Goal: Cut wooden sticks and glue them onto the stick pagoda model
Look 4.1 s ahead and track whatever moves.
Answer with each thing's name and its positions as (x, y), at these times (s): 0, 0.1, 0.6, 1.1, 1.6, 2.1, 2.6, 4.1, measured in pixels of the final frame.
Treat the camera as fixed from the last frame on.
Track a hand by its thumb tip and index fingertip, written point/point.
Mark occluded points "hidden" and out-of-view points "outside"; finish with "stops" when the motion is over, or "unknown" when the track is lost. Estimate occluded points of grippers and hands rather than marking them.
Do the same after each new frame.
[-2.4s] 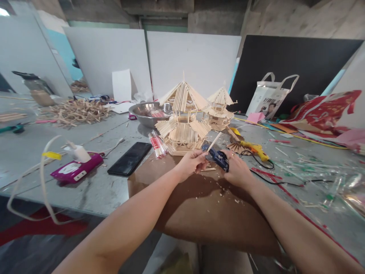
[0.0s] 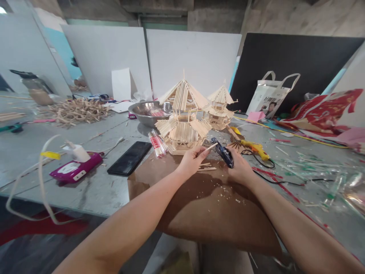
thin wooden stick: (209, 148) (209, 149) (210, 150) (210, 150) (211, 152) (212, 153) (211, 153) (212, 156)
left hand: (209, 151)/(209, 156) (210, 152)/(210, 155) (210, 154)/(209, 155) (211, 152)/(206, 165) (211, 156)/(210, 160) (211, 156)/(209, 161) (212, 156)/(213, 160) (211, 156)/(209, 165)
right hand: (225, 165)/(223, 150) (225, 165)/(222, 151) (222, 166)/(221, 151) (222, 166)/(220, 152) (223, 167)/(220, 153) (222, 166)/(221, 152) (222, 166)/(221, 153) (223, 170)/(218, 158)

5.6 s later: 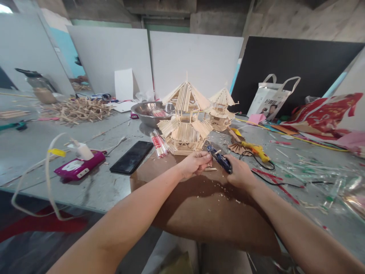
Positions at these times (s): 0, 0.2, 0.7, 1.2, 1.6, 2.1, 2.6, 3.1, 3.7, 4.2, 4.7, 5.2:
left hand: (213, 156)/(210, 164) (213, 155)/(212, 160) (213, 155)/(210, 164) (213, 156)/(209, 165) (213, 155)/(214, 158) (213, 159)/(209, 167) (212, 155)/(212, 161) (212, 155)/(211, 164) (210, 153)/(209, 159) (212, 154)/(211, 157) (214, 157)/(215, 156) (213, 156)/(215, 159)

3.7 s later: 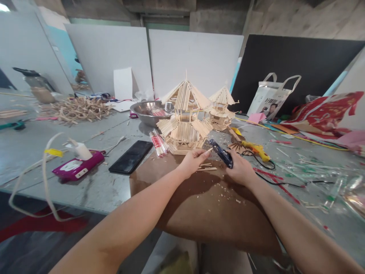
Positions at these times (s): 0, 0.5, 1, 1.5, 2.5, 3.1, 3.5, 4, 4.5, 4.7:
blue-handled cutting pliers: (224, 155) (221, 157) (220, 157) (220, 158) (226, 161) (225, 165) (220, 159) (223, 167) stops
thin wooden stick: (206, 152) (209, 152) (210, 154) (210, 153) (213, 156) (212, 160) (206, 147) (208, 139) (193, 117) (190, 110)
left hand: (210, 152)/(209, 159) (212, 154)/(211, 156) (214, 157)/(215, 156) (213, 156)/(215, 159) (212, 159)/(210, 165) (210, 162)/(207, 165) (206, 151)/(209, 152) (209, 142)/(204, 149) (196, 121)/(195, 126) (192, 113)/(191, 119)
right hand: (225, 165)/(223, 154) (223, 167)/(222, 155) (222, 168)/(220, 156) (223, 168)/(221, 160) (229, 170)/(229, 173) (222, 170)/(228, 177) (217, 165)/(225, 158) (210, 135)/(210, 140) (214, 120)/(213, 126) (210, 133)/(211, 136)

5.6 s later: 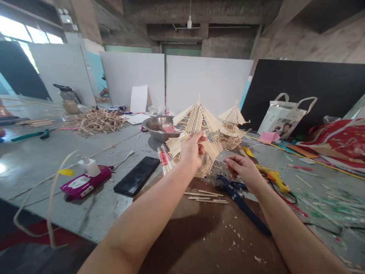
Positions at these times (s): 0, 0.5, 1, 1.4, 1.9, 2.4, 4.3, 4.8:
yellow hot glue gun: (271, 176) (271, 176) (271, 176) (271, 176) (270, 171) (269, 162) hidden hidden
thin wooden stick: (202, 133) (203, 133) (203, 132) (210, 136) (226, 137) (230, 144) (227, 142) (228, 142)
left hand: (203, 132)/(202, 135) (202, 132)/(203, 134) (202, 132)/(202, 134) (210, 134)/(208, 138) (226, 147)/(225, 151) (227, 155)/(225, 159) (220, 151)/(217, 152) (220, 151)/(218, 152)
right hand: (225, 159)/(226, 164) (227, 159)/(227, 163) (230, 158)/(230, 161) (262, 158)/(263, 160) (271, 178)/(275, 181) (268, 172)/(272, 170) unknown

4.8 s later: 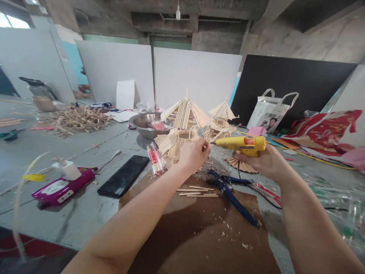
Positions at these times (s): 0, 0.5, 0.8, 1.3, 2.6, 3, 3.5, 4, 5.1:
yellow hot glue gun: hidden (248, 143) (249, 142) (252, 141) (261, 135) (263, 133) (237, 128) (204, 120) (211, 122)
thin wooden stick: (216, 138) (216, 137) (216, 137) (216, 137) (217, 137) (201, 128) (196, 123) (204, 122) (199, 121)
left hand: (209, 147)/(207, 149) (208, 147)/(206, 149) (209, 147)/(206, 149) (209, 147)/(207, 149) (209, 147)/(208, 150) (205, 134)/(201, 141) (200, 129)/(198, 136) (207, 132)/(207, 138) (203, 130)/(201, 137)

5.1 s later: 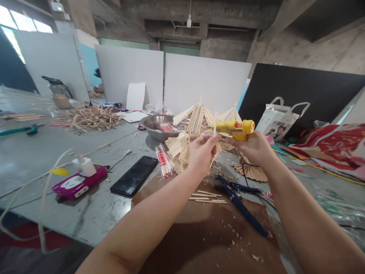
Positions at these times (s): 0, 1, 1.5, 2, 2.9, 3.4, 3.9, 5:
yellow hot glue gun: (236, 129) hidden hidden (254, 141) (255, 141) hidden hidden (266, 170)
thin wooden stick: (215, 126) (205, 131) (204, 131) (204, 130) (204, 130) (204, 131) hidden hidden
left hand: (219, 135)/(216, 141) (205, 133)/(204, 137) (205, 133)/(202, 137) (205, 134)/(203, 138) (205, 134)/(201, 139) (205, 134)/(199, 140) (207, 135)/(204, 140) (231, 183)/(231, 184)

